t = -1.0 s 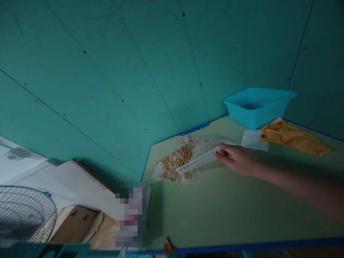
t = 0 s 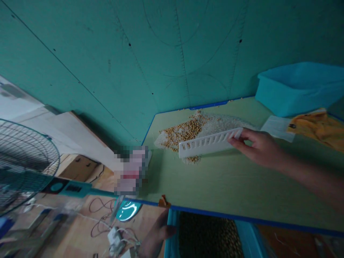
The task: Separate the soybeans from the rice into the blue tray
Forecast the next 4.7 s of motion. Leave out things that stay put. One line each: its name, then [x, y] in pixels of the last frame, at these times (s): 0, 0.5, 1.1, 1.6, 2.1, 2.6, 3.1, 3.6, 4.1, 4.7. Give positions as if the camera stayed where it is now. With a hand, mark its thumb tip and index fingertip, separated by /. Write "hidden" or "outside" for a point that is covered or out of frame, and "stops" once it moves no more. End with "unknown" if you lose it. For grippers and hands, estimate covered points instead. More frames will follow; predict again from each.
white slotted plastic scraper: [210, 144] [211, 140] [208, 148] [207, 151] [205, 157] [204, 164] [206, 171] [208, 184] stops
right hand: [226, 138]/[233, 145] [227, 140]/[229, 143] [224, 145]/[225, 148] [223, 148]/[223, 150] [221, 153]/[223, 156] [218, 159]/[225, 163] [218, 166]/[225, 167] [224, 184]/[233, 182] [226, 186]/[232, 187] [227, 188]/[232, 187]

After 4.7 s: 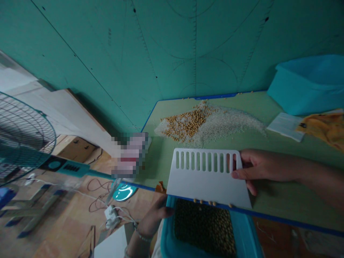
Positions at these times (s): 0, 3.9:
white slotted plastic scraper: [208, 177] [209, 189]
blue tray with beans: [206, 230] [196, 223]
left hand: [170, 212]/[180, 195] [164, 209]/[172, 191]
right hand: [229, 180]/[234, 180] [241, 192]/[226, 196]

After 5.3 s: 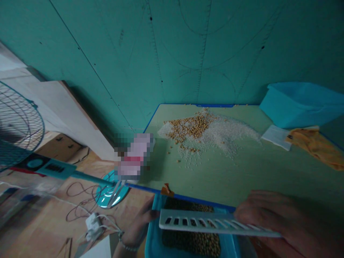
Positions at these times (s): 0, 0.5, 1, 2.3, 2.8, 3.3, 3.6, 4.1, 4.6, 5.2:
white slotted plastic scraper: hidden [217, 184] [240, 146] [192, 148] [184, 173] [197, 188] [206, 211] [274, 188] [238, 170] [201, 152]
blue tray with beans: [192, 232] [193, 229] [193, 228] hidden hidden [190, 229] [198, 231] [214, 234] [216, 237] [185, 229]
left hand: [157, 211]/[162, 199] [156, 213]/[165, 199] [160, 210]/[167, 193] unknown

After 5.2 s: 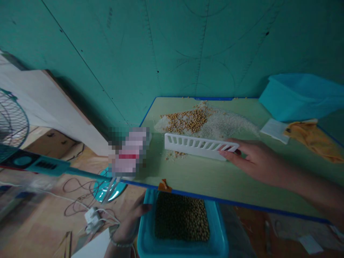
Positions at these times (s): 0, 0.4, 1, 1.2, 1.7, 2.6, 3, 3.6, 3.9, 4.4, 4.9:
white slotted plastic scraper: [200, 147] [195, 149] [192, 166] [193, 174] [196, 189] [211, 135] [209, 140] [211, 156] [216, 163] [221, 177] [228, 182]
blue tray with beans: [183, 222] [179, 219] [180, 219] [181, 219] [183, 221] [185, 223] [187, 223] [189, 225] [189, 226] [192, 226] [193, 226]
left hand: [150, 205]/[156, 190] [147, 201]/[153, 188] [147, 202]/[155, 188] [147, 202]/[154, 187] [149, 202]/[155, 187] [151, 204]/[157, 189] [153, 204]/[159, 188] [156, 205]/[164, 186] [155, 205]/[163, 188] [158, 205]/[165, 191] [159, 204]/[166, 190]
right hand: [222, 150]/[216, 153] [218, 151]/[212, 155] [217, 167]/[212, 175] [218, 173]/[214, 183] [224, 189]/[219, 200] [230, 140]/[225, 143] [229, 146]/[223, 149] [230, 157]/[223, 159] [235, 164]/[229, 167] [244, 176]/[236, 180] [252, 183]/[242, 187]

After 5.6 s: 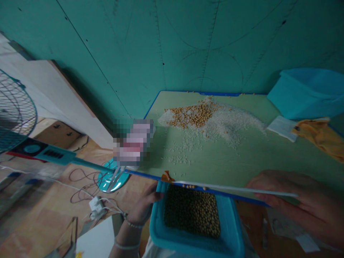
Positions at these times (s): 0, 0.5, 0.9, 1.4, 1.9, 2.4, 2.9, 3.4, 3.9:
white slotted plastic scraper: [234, 188] [215, 177] [216, 140] [217, 106] [213, 119] [210, 127] [210, 135] [210, 143] [214, 142]
right hand: [263, 194]/[250, 199] [240, 179]/[226, 176] unknown

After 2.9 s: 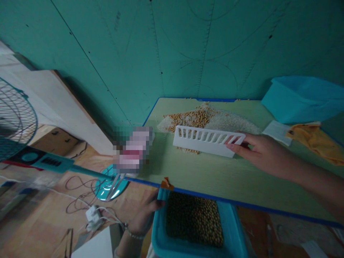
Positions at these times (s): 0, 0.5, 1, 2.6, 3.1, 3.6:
white slotted plastic scraper: [207, 141] [208, 149] [211, 148] [221, 193] [224, 196] [238, 176]
right hand: [226, 143]/[220, 147] [226, 153]/[219, 155] [231, 152]/[224, 156] [246, 199]/[237, 204] [248, 202]/[236, 208] [259, 183]/[250, 184]

